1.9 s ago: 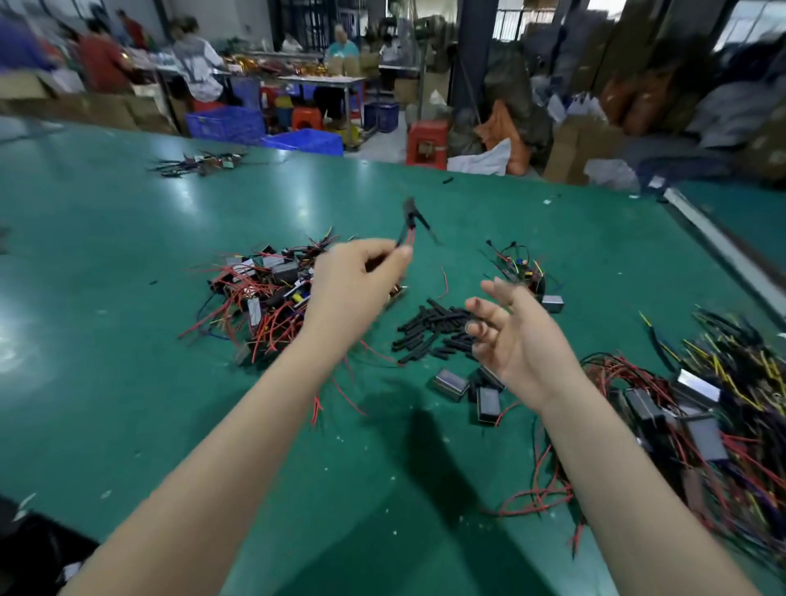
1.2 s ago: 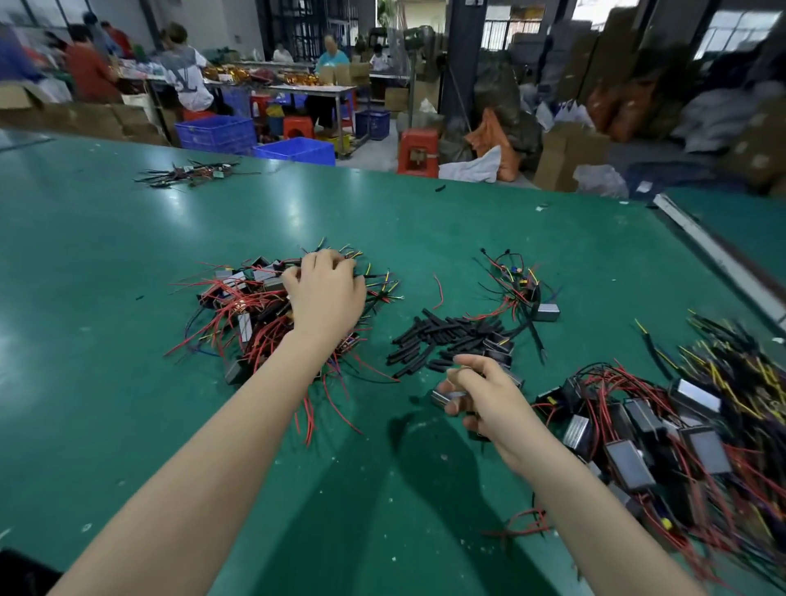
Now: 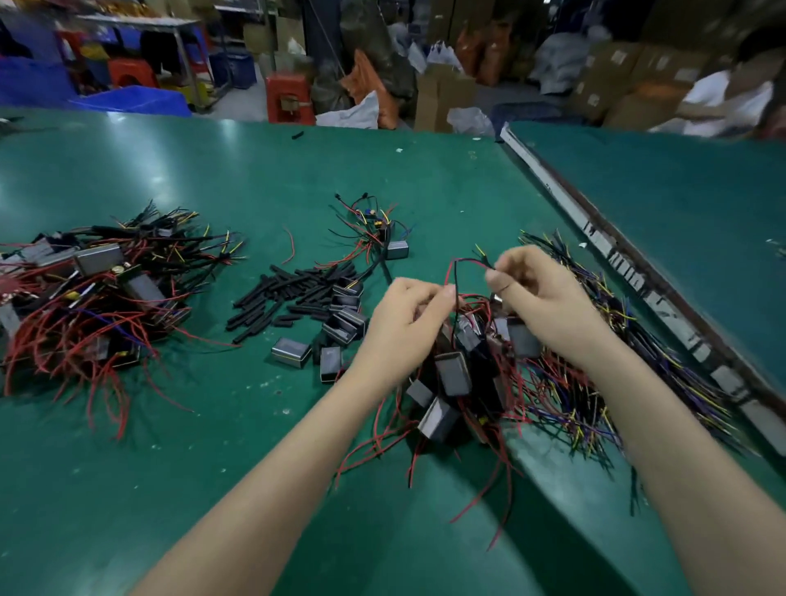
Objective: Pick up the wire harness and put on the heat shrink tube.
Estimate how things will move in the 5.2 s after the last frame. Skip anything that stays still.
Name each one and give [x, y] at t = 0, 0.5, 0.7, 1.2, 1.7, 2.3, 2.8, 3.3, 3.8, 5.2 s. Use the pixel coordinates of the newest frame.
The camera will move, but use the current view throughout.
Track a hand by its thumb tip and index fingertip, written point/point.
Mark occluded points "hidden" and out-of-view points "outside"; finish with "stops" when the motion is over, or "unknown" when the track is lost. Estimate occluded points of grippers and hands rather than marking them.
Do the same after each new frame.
grey module harness with red and black wires: [452, 372] [354, 371] [358, 400] [346, 432] [302, 402] [282, 484] [294, 496] [291, 498] [255, 440] [270, 436]
black heat shrink tube: hidden hidden hidden hidden hidden hidden hidden hidden [303, 303] [263, 294]
left hand: [451, 288]/[453, 308] [397, 292]/[418, 316] [396, 310]/[410, 317] [339, 308]/[368, 300] [203, 339]/[207, 337] [280, 362]/[242, 376] [321, 372]/[304, 360] [314, 374]/[305, 367] [246, 338]/[239, 333] [272, 343]/[275, 339]
right hand: [486, 272]/[494, 274] [463, 307]/[474, 307] [412, 316]/[428, 324] [373, 329]/[368, 326] [372, 343]/[369, 342] [336, 359]/[321, 359] [339, 361]/[326, 368] [337, 363]/[326, 375] [304, 298]/[293, 304] [260, 289]/[249, 263]

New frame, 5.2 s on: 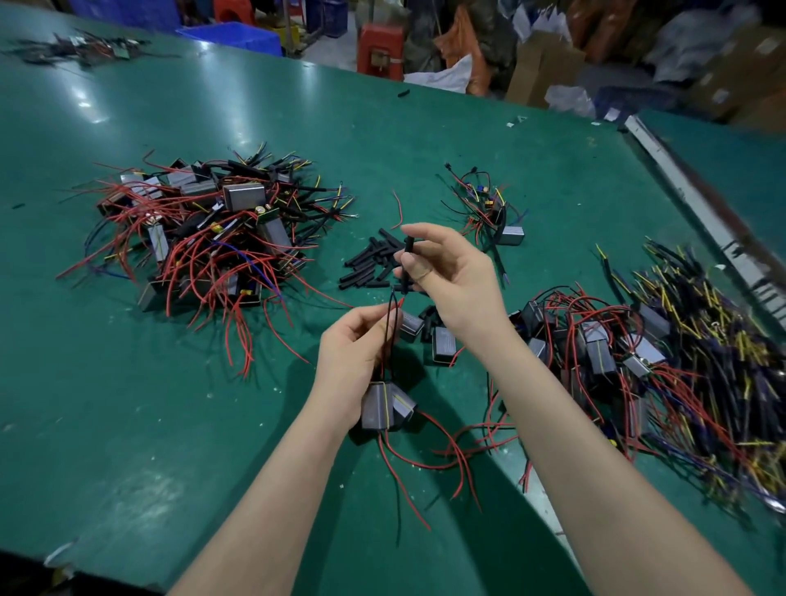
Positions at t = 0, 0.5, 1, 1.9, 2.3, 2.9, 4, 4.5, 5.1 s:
grey module harness with red and black wires: [386, 406] [386, 404] [383, 403] [398, 384] [402, 389] [397, 367] [399, 370] [396, 402] [389, 390]
black heat shrink tube: [407, 263] [407, 276] [398, 288] [428, 298] [429, 311] [437, 310] [443, 343] [429, 330] [407, 342]
left hand: [398, 313]/[402, 310] [394, 314]/[392, 310] [385, 315]/[373, 298] [407, 340]/[395, 323] [407, 337]/[402, 325] [426, 351]/[411, 353] [432, 363]/[419, 368] [413, 339]/[417, 342] [395, 324]/[402, 315]
right hand: [402, 257]/[402, 228] [404, 265]/[410, 240] [397, 276]/[408, 248] [420, 297]/[442, 257] [422, 314]/[441, 278] [427, 318]/[453, 287] [473, 304]/[470, 308] [457, 305]/[461, 297] [411, 254]/[403, 247]

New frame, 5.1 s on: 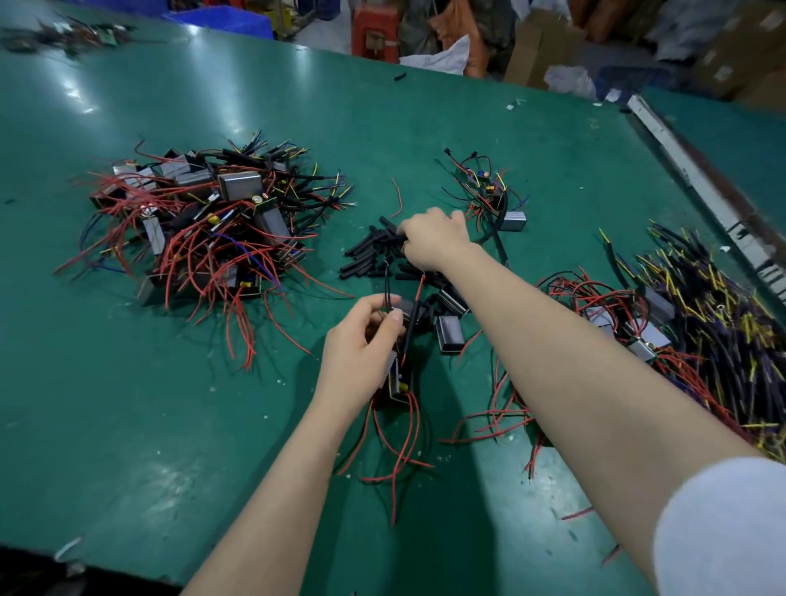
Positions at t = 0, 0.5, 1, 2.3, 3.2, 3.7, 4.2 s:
grey module harness with red and black wires: [393, 379] [395, 385] [397, 387] [401, 387] [400, 399] [461, 435] [518, 426]
black heat shrink tube: [410, 329] [417, 326] [420, 326] hidden [437, 326] [505, 359] [557, 356]
black heat shrink tube: [400, 236] [423, 206] [416, 232] [407, 314] [429, 319] [499, 350] [549, 345]
left hand: [397, 312]/[405, 302] [404, 316]/[415, 303] [406, 317]/[419, 302] [414, 325]/[408, 295] [426, 341]/[423, 347] [507, 359]/[503, 368] [547, 355]/[557, 366]
right hand: [412, 241]/[403, 233] [423, 218]/[421, 177] [418, 239]/[409, 201] [408, 292]/[409, 291] [448, 292]/[442, 291] [520, 301]/[514, 305] [746, 323]/[732, 314]

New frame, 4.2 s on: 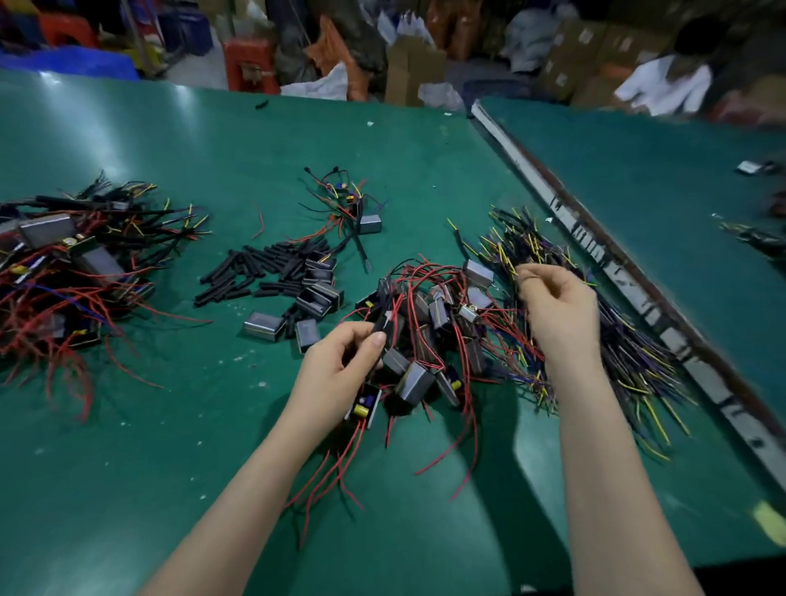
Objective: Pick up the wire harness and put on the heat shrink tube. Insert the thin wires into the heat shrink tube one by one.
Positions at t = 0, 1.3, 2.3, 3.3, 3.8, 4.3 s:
grey module harness with red and black wires: [364, 404] [391, 400] [342, 407] [340, 405] [339, 407] [348, 401]
black heat shrink tube: [387, 334] [408, 342] [364, 352] [370, 359] [367, 362] hidden
black heat shrink tube: [378, 327] [399, 327] [349, 352] [361, 345] [360, 348] hidden
black cable with yellow and purple wires: hidden [615, 296] [425, 269] [410, 305] [391, 315] [383, 328]
left hand: [380, 335]/[387, 343] [400, 332]/[407, 337] [365, 306]/[374, 313] [348, 277]/[361, 280] [338, 283]/[351, 284] [353, 303]/[365, 305]
right hand: [528, 275]/[518, 270] [624, 263]/[608, 267] [447, 306]/[427, 308] [449, 330]/[437, 315] [422, 309]/[430, 289] [368, 318]/[353, 319]

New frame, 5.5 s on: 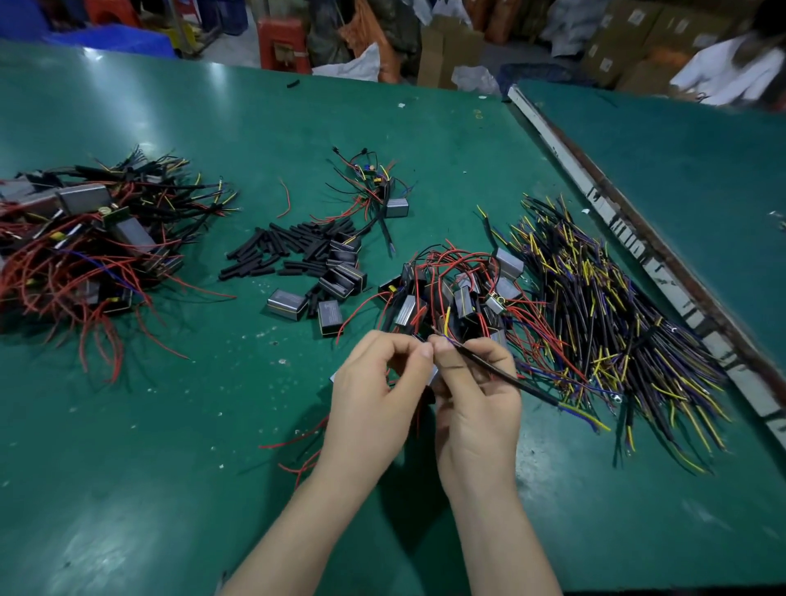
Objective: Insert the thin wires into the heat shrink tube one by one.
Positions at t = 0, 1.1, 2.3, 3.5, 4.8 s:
grey module harness with red and black wires: [411, 399] [361, 399] [343, 409] [339, 410] [345, 413]
black heat shrink tube: hidden [392, 352] [364, 355] [353, 355] [356, 353]
black heat shrink tube: hidden [395, 308] [349, 355] [339, 360] [344, 364]
black cable with yellow and purple wires: [506, 376] [501, 353] [465, 313] [450, 321] [461, 319]
left hand: [429, 340]/[433, 357] [399, 332]/[403, 319] [381, 306]/[389, 310] [372, 299]/[376, 299] [370, 296]/[377, 297]
right hand: [437, 347]/[464, 343] [443, 314]/[467, 324] [398, 292]/[407, 297] [390, 291]/[402, 299] [386, 299]/[411, 309]

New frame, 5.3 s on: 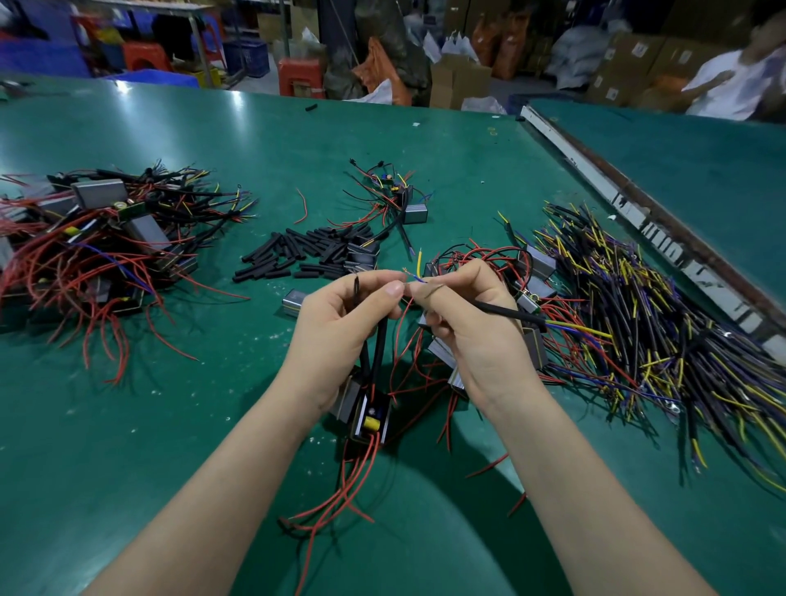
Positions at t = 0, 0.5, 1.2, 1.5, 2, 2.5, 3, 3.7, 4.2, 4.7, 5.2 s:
grey module harness with red and black wires: [366, 417] [359, 422] [329, 439] [337, 435] [342, 426] [344, 438] [336, 438] [347, 431] stops
black heat shrink tube: [379, 347] [367, 358] hidden hidden hidden [365, 363] [354, 364] hidden hidden [365, 356] [363, 362]
black heat shrink tube: [365, 356] hidden hidden hidden hidden [355, 359] [345, 358] hidden hidden [355, 367] [353, 372]
black cable with yellow and purple wires: [494, 308] [448, 337] [463, 288] [464, 278] [477, 251] [485, 262] [470, 287] [478, 274] [484, 267] [470, 336] [456, 328]
left hand: [397, 287]/[405, 279] [385, 289]/[391, 296] [404, 323]/[394, 341] [404, 317]/[404, 324] [404, 298]/[408, 310] [404, 305]/[408, 320] [393, 309]/[394, 311] [401, 310]/[402, 313] [396, 294]/[400, 304] [394, 298]/[400, 312] [391, 298]/[396, 311]
right hand: [408, 287]/[437, 292] [402, 296]/[398, 297] [405, 313]/[413, 311] [410, 306]/[421, 301] [425, 280]/[439, 266] [415, 292]/[420, 282] [402, 307]/[394, 299] [410, 304]/[411, 326] [418, 290]/[415, 287] [412, 309]/[404, 296] [410, 304]/[400, 295]

